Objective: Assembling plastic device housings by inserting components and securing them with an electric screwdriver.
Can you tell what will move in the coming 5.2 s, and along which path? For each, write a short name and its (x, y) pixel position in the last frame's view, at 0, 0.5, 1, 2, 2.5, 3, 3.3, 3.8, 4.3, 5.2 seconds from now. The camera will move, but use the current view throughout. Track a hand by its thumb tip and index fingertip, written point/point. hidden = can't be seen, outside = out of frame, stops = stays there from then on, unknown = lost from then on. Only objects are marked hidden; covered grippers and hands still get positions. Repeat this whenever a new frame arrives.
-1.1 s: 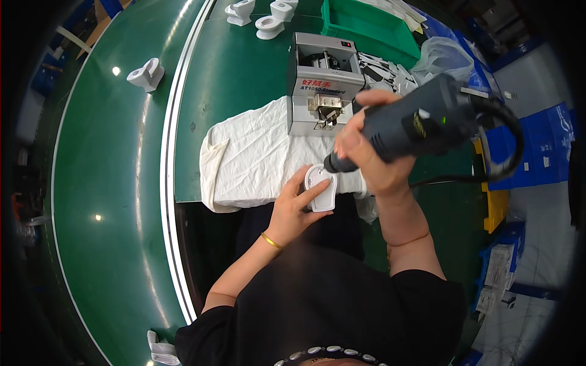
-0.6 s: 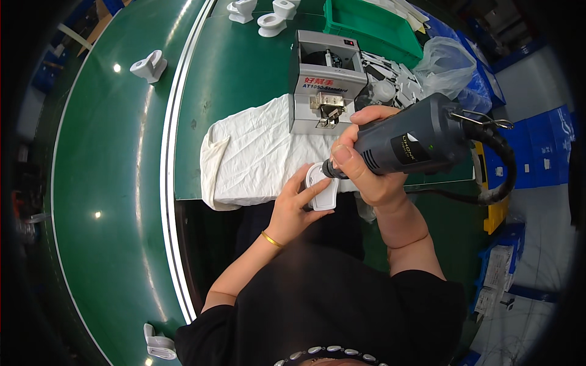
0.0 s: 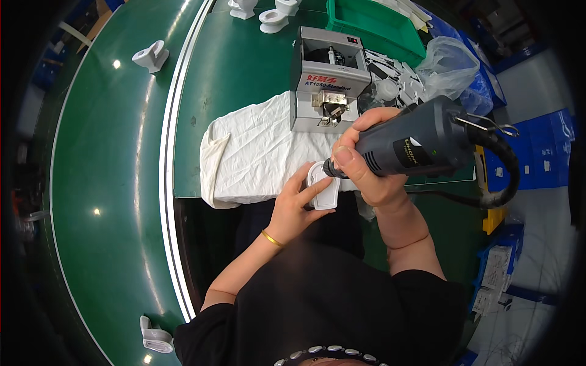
dark gray electric screwdriver: (405, 144) (400, 140) (404, 137) (422, 127) (430, 130) stops
white toilet-shaped plastic housing: (322, 186) (323, 185) (323, 185) (202, 147) (129, 165) (130, 143) stops
white toilet-shaped plastic housing: (156, 337) (156, 337) (156, 337) (156, 337) (156, 337) (142, 305) (207, 246) (352, 198) (335, 187) (330, 191)
left hand: (328, 211)/(331, 179) (327, 210)/(331, 179) (326, 209)/(329, 178) (199, 163)/(185, 149) (145, 181)/(120, 183) (134, 285)/(123, 285) (159, 203)/(158, 181) (341, 221)/(352, 166) (340, 217)/(318, 144) (335, 216)/(330, 159)
right hand: (336, 153)/(356, 122) (332, 152)/(350, 117) (348, 148)/(363, 111) (421, 115)/(425, 115) (433, 120)/(444, 118) (391, 114)/(401, 96) (299, 199)/(312, 158) (352, 183)/(342, 161) (389, 126)/(387, 115) (344, 186)/(344, 176)

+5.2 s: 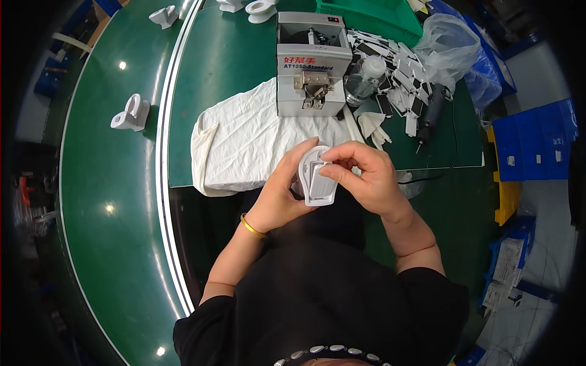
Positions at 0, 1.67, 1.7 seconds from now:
right hand: (327, 170)/(327, 159) (353, 148)/(353, 119) (375, 130)/(378, 108)

